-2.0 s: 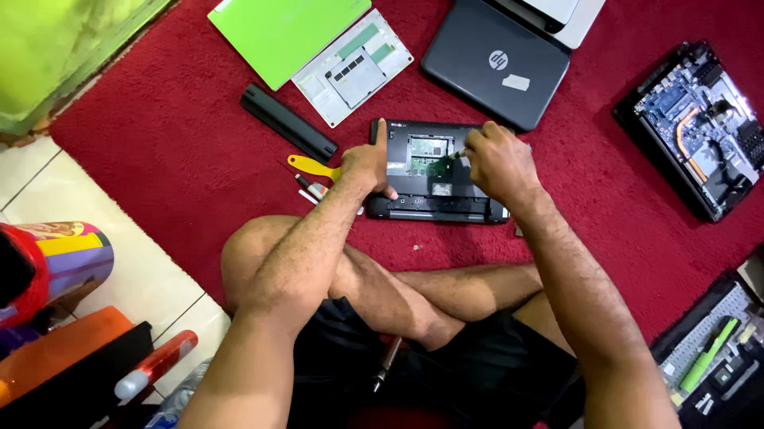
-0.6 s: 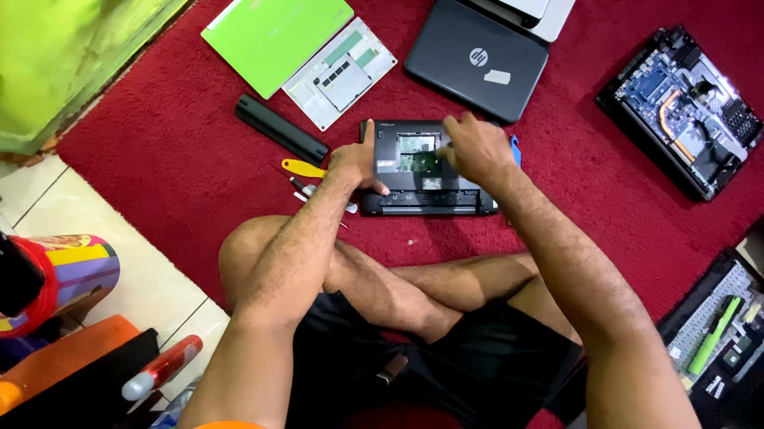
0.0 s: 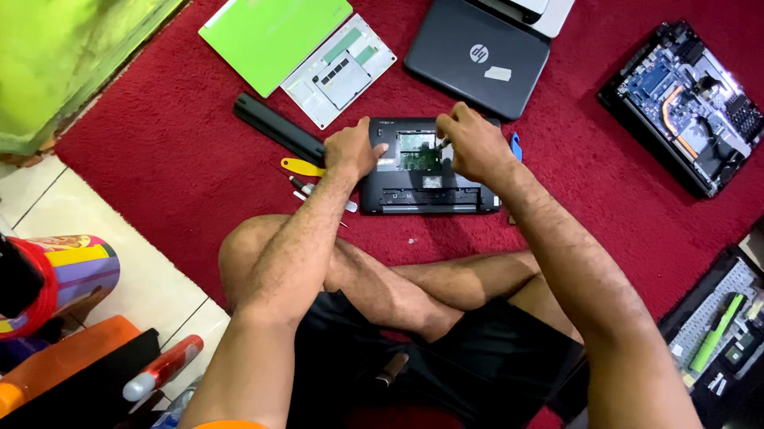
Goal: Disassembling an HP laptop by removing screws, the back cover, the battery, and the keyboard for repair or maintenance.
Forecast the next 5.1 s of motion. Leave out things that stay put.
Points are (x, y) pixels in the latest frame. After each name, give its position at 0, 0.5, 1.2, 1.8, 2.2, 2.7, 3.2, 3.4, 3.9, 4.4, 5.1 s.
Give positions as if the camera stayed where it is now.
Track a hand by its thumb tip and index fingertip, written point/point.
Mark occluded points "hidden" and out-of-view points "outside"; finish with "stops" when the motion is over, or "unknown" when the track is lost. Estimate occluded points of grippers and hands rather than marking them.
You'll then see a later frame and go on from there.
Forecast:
silver and black screwdriver: (444, 143) (447, 145) (451, 139) (472, 138) (468, 182) (469, 175) (468, 175) (467, 176) (466, 179) (439, 225) (444, 237)
small silver vented cover panel: (341, 80) (341, 80) (341, 80) (341, 80) (341, 80) (342, 81) (331, 79) (315, 84) (318, 93) stops
left hand: (387, 148)/(367, 121) (402, 151)/(400, 131) (403, 151)/(410, 138) (412, 135)/(411, 141) (339, 104)/(335, 104) (351, 110)/(324, 62) (338, 108)/(310, 51) (323, 111)/(294, 55) (324, 126)/(302, 74) (380, 109)/(358, 68) (380, 159)/(354, 144)
right hand: (456, 142)/(443, 138) (450, 151)/(449, 130) (453, 142)/(454, 135) (472, 134)/(478, 127) (477, 180)/(481, 176) (476, 173)/(478, 173) (474, 172)/(475, 172) (473, 173)/(475, 173) (472, 175)/(474, 170) (449, 225)/(445, 217) (491, 192)/(496, 174)

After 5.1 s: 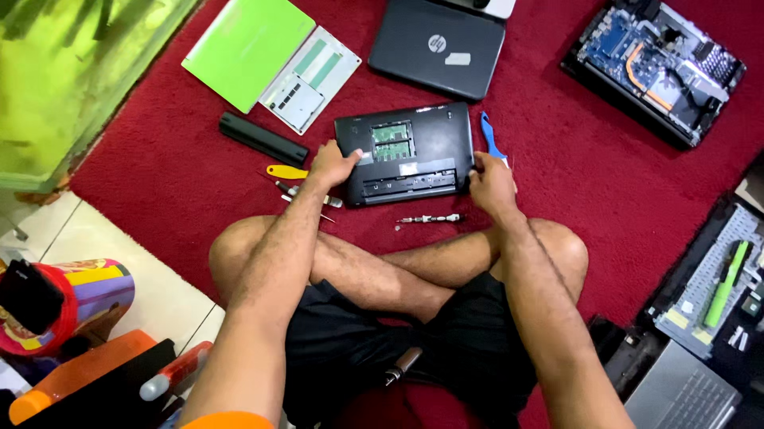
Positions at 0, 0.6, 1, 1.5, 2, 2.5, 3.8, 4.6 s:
black laptop: (405, 154) (406, 153) (408, 149) (410, 150) (409, 144) (413, 143) (412, 165) (421, 146)
blue-handled paintbrush: (493, 148) (489, 148) (473, 116) (396, 150) (440, 153) (476, 166) (527, 139) (527, 139)
left hand: (360, 154)/(336, 145) (359, 146)/(340, 138) (367, 140)/(345, 129) (363, 141)/(349, 129) (363, 134)/(349, 123) (366, 133)/(352, 117) (352, 165)/(312, 140) (367, 210)/(340, 154)
right hand: (471, 171)/(473, 154) (485, 170)/(497, 147) (448, 109)/(466, 110) (388, 148)/(392, 149) (429, 154)/(434, 136) (475, 169)/(482, 145) (475, 165)/(471, 139) (491, 90)/(484, 108)

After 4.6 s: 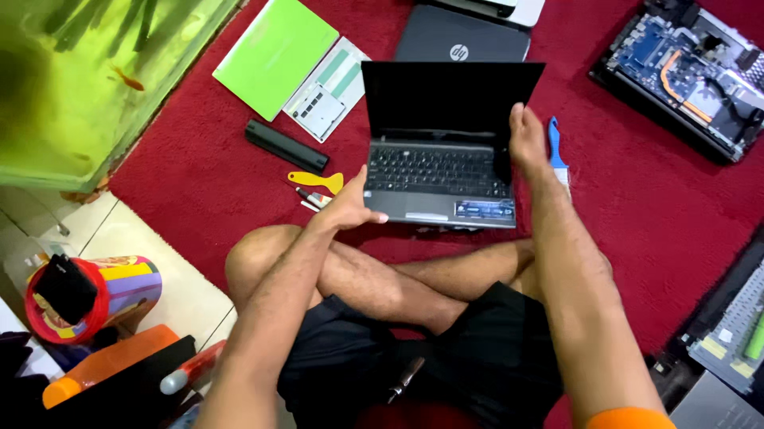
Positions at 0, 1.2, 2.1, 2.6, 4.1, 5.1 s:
black laptop: (444, 161) (441, 142) (439, 141) (439, 143) (440, 143) (434, 135)
black keyboard with palm rest: (439, 185) (440, 177) (438, 180) (437, 180) (438, 176) (445, 157)
left hand: (387, 224)/(363, 168) (387, 149)/(373, 135) (370, 151)/(372, 143) (369, 156)/(372, 137) (373, 184)/(380, 161) (371, 143)/(367, 123)
right hand: (517, 106)/(510, 123) (498, 155)/(508, 145) (489, 152)/(499, 144) (494, 153)/(505, 139) (487, 160)/(503, 141) (503, 140)/(506, 134)

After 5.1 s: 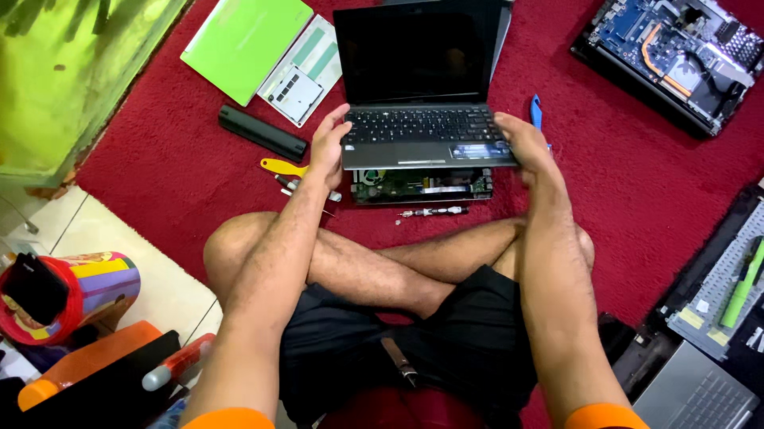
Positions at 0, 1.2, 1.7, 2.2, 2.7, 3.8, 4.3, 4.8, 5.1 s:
black laptop: (418, 105) (418, 105) (418, 105) (418, 105) (427, 124) (425, 129) stops
black keyboard with palm rest: (427, 137) (258, 19) (279, 40) (281, 54) stops
left hand: (350, 125)/(345, 103) (205, 56)/(198, 53) (226, 59)/(226, 61) (264, 24)/(247, 4) (354, 114)/(339, 94) (371, 113)/(349, 86) (397, 196)/(407, 170) (401, 206)/(407, 193) (407, 202)/(408, 192)
right hand: (486, 118)/(489, 112) (459, 141)/(459, 128) (452, 146)/(454, 133) (488, 146)/(487, 134) (485, 105)/(491, 83) (482, 112)/(504, 74) (437, 215)/(434, 199) (420, 183)/(428, 187) (427, 187)/(430, 191)

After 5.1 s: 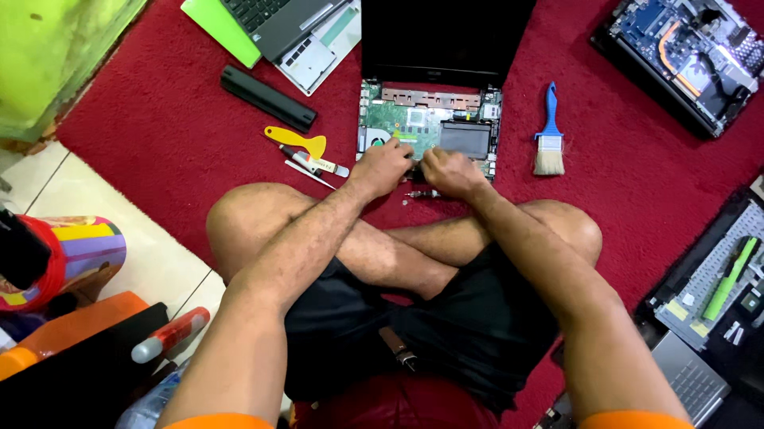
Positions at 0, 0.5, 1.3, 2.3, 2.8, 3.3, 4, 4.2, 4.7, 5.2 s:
silver and black screwdriver: (426, 193) (426, 193) (432, 194) (480, 162) (479, 162) (443, 159) (451, 160) (454, 161) (455, 162) (461, 163)
left hand: (404, 178)/(407, 168) (404, 181)/(413, 164) (405, 181)/(422, 160) (409, 165)/(434, 162) (409, 165)/(433, 163) (411, 165)/(431, 164) (413, 162)/(428, 163) (411, 160)/(428, 161) (411, 164)/(432, 164) (405, 185)/(434, 165)
right hand: (427, 163)/(430, 168) (437, 178)/(440, 165) (442, 199)/(444, 193) (475, 159)/(481, 154) (476, 160)/(481, 156) (452, 178)/(448, 168) (457, 171)/(457, 154) (458, 174)/(459, 156) (464, 170)/(463, 157) (463, 168)/(465, 160)

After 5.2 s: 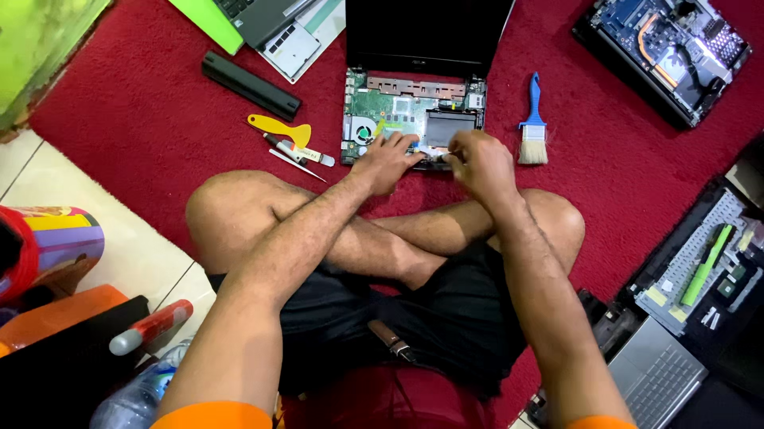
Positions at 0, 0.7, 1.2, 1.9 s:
silver and black screwdriver: (448, 155) (466, 142) (440, 144) (444, 139)
left hand: (393, 178)/(421, 158) (417, 151)/(417, 152) (409, 141)/(410, 141) (287, 64)/(290, 63)
right hand: (449, 160)/(452, 152) (458, 143)/(473, 129) (430, 153)/(438, 156) (431, 150)/(442, 160)

